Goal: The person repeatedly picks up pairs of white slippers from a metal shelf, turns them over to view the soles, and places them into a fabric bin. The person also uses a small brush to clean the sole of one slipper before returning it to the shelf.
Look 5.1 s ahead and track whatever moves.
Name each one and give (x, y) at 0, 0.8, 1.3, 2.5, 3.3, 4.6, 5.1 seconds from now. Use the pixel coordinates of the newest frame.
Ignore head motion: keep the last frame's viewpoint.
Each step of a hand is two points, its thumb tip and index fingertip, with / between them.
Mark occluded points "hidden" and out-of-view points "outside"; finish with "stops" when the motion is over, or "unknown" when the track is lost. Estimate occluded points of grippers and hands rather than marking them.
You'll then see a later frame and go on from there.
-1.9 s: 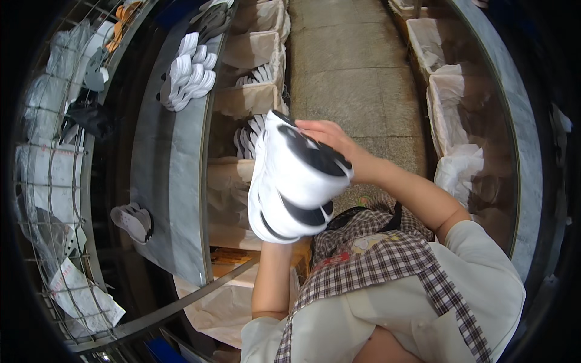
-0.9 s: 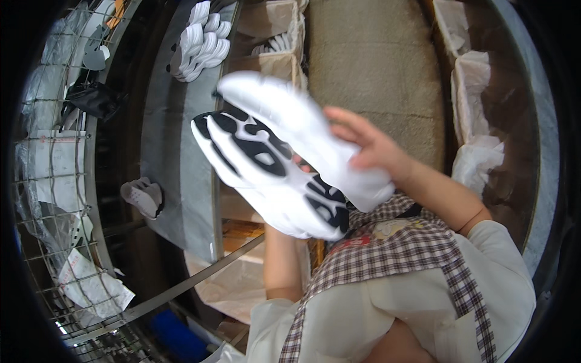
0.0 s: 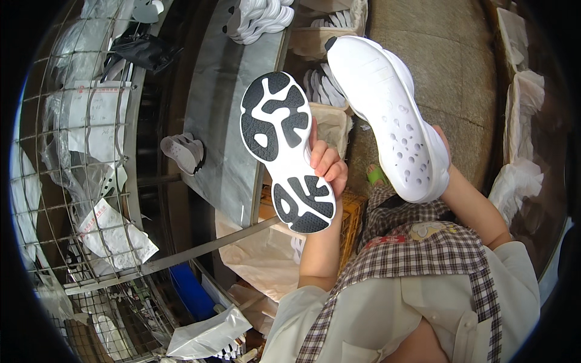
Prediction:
stack of white soles with black tread: (290, 154) (243, 139) (233, 126) stops
stack of white soles with black tread: (183, 152) (183, 152) (183, 152) (291, 213) (364, 163) (351, 121) (348, 123)
left hand: (305, 150)/(314, 118) (218, 138)/(229, 126) (193, 158)/(202, 166) (316, 256)/(313, 239) (341, 151)/(355, 153) (330, 148)/(331, 123) (333, 157)/(328, 130)
right hand: (425, 129)/(393, 124) (354, 148)/(347, 141) (365, 149)/(364, 149) (301, 187)/(293, 201) (392, 134)/(368, 153) (398, 143)/(381, 135) (399, 155)/(386, 130)

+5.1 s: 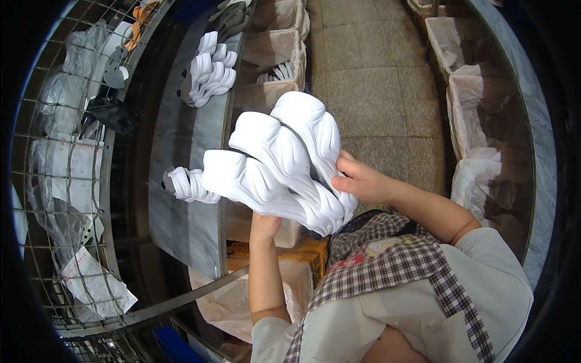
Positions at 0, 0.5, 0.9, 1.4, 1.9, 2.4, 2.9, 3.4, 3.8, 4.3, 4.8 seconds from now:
stack of white soles with black tread: (286, 166) (284, 172) (300, 191) (298, 190) (267, 203) (301, 181) (308, 173) (250, 253) (201, 223) hidden hidden
left hand: (279, 198)/(272, 176) (273, 187)/(267, 169) (264, 169)/(268, 147) (260, 169)/(267, 147) (260, 198)/(279, 178) (268, 185)/(282, 165) (261, 192)/(271, 177) (210, 256)/(216, 241) (181, 220)/(189, 211) (167, 142)/(159, 136) (421, 168)/(432, 171)
right hand: (330, 181)/(318, 164) (335, 191)/(316, 163) (341, 171)/(319, 166) (343, 199)/(322, 170) (380, 139)/(336, 137) (363, 162)/(327, 156) (365, 158)/(328, 155) (295, 222)/(278, 213) (365, 192)/(361, 195) (391, 188)/(390, 186) (379, 289)/(376, 290)

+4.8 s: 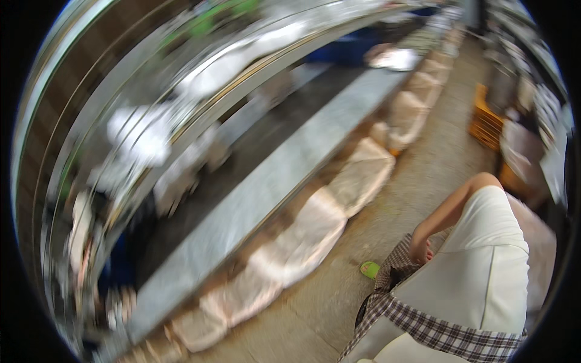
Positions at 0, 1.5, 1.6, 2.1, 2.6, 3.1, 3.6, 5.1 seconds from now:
left hand: (324, 329)/(318, 318) (442, 103)/(444, 104) (447, 99)/(450, 101) (453, 76)/(453, 78) (461, 55)/(463, 56) (457, 47)/(456, 48) (460, 40)/(460, 41) (459, 34)/(459, 35)
right hand: (425, 267)/(427, 266) (468, 145)/(470, 149) (472, 131)/(474, 135) (477, 97)/(479, 101) (474, 69)/(476, 73) (469, 45)/(469, 46) (474, 48)/(475, 50) (475, 33)/(475, 33)

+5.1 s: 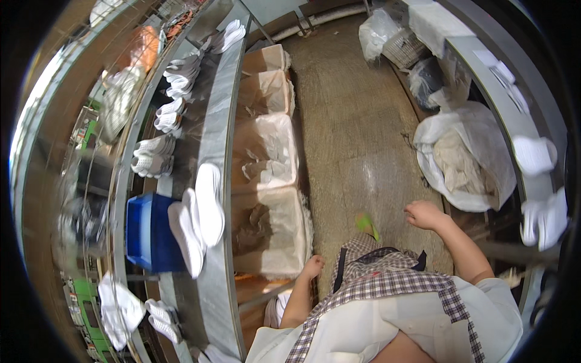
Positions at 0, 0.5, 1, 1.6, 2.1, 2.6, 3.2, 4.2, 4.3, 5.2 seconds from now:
stack of white soles with grey tread: (180, 83) (180, 83) (180, 83) (180, 83) (199, 72) (250, 30) (264, 23) (295, 29) stops
left hand: (324, 262)/(323, 260) (293, 108)/(293, 106) (239, 58)/(237, 57) (186, 77)/(191, 90) (211, 75)/(210, 80) (276, 22)/(268, 34) (268, 23)/(266, 40) (288, 43)/(291, 43) stops
right hand: (411, 221)/(410, 214) (375, 108)/(376, 107) (341, 45)/(341, 46) (308, 37)/(308, 37) (270, 42)/(270, 46) (259, 35)/(258, 40) (272, 21)/(267, 33) (286, 28)/(296, 34) stops

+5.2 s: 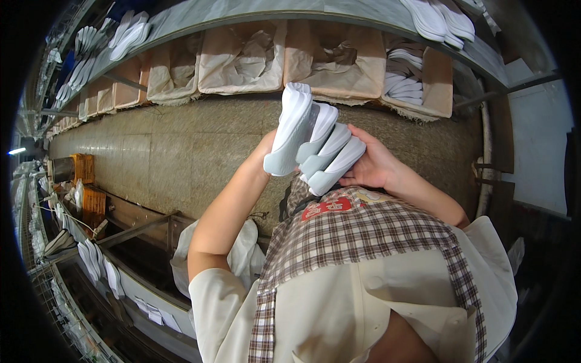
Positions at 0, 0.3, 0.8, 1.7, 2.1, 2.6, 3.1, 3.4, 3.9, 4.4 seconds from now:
stack of white soles with grey tread: (313, 142) (313, 132) (288, 109) (273, 88) (275, 88) (289, 88) (299, 93) (319, 98) (312, 104) (318, 126)
left hand: (293, 115)/(309, 118) (289, 114)/(303, 119) (266, 99)/(280, 98) (254, 99)/(272, 96) (248, 97)/(267, 93) (244, 98)/(265, 93) (253, 99)/(274, 96) (274, 114)/(297, 112) (242, 108)/(273, 99) (259, 133)/(287, 123)
right hand: (352, 124)/(330, 141) (351, 115)/(328, 130) (339, 110)/(349, 87) (333, 137)/(353, 70) (337, 129)/(338, 82) (332, 136)/(336, 74) (334, 127)/(338, 73) (338, 101)/(336, 65) (369, 66)/(342, 54) (363, 115)/(344, 82)

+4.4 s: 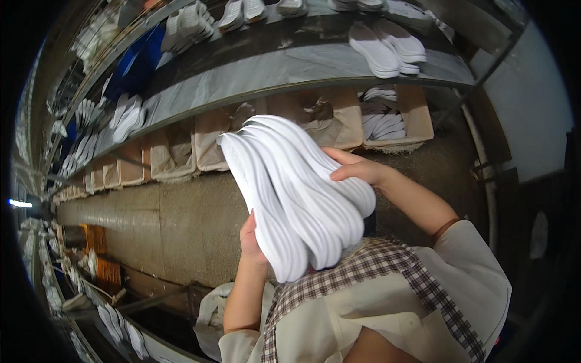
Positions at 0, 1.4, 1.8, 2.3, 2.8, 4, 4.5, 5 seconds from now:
stack of white soles with grey tread: (298, 195) (303, 176) (310, 175) (348, 168) (406, 158) (415, 161) (410, 134) (382, 133)
small stack of white soles: (373, 50) (373, 50) (373, 50) (373, 50) (373, 50) (430, 187) (416, 113) (378, 118)
left hand: (252, 208)/(274, 196) (233, 181)/(269, 157) (234, 161)/(282, 144) (337, 148)/(341, 140) (377, 84)/(364, 71) (417, 141)/(414, 142) (395, 120)/(391, 115) (374, 118)/(376, 109)
right hand: (331, 177)/(314, 150) (350, 176)/(325, 159) (347, 187)/(328, 172) (380, 184)/(365, 164) (430, 163)/(411, 153) (432, 166)/(421, 160) (431, 133)/(437, 141) (371, 129)/(371, 129)

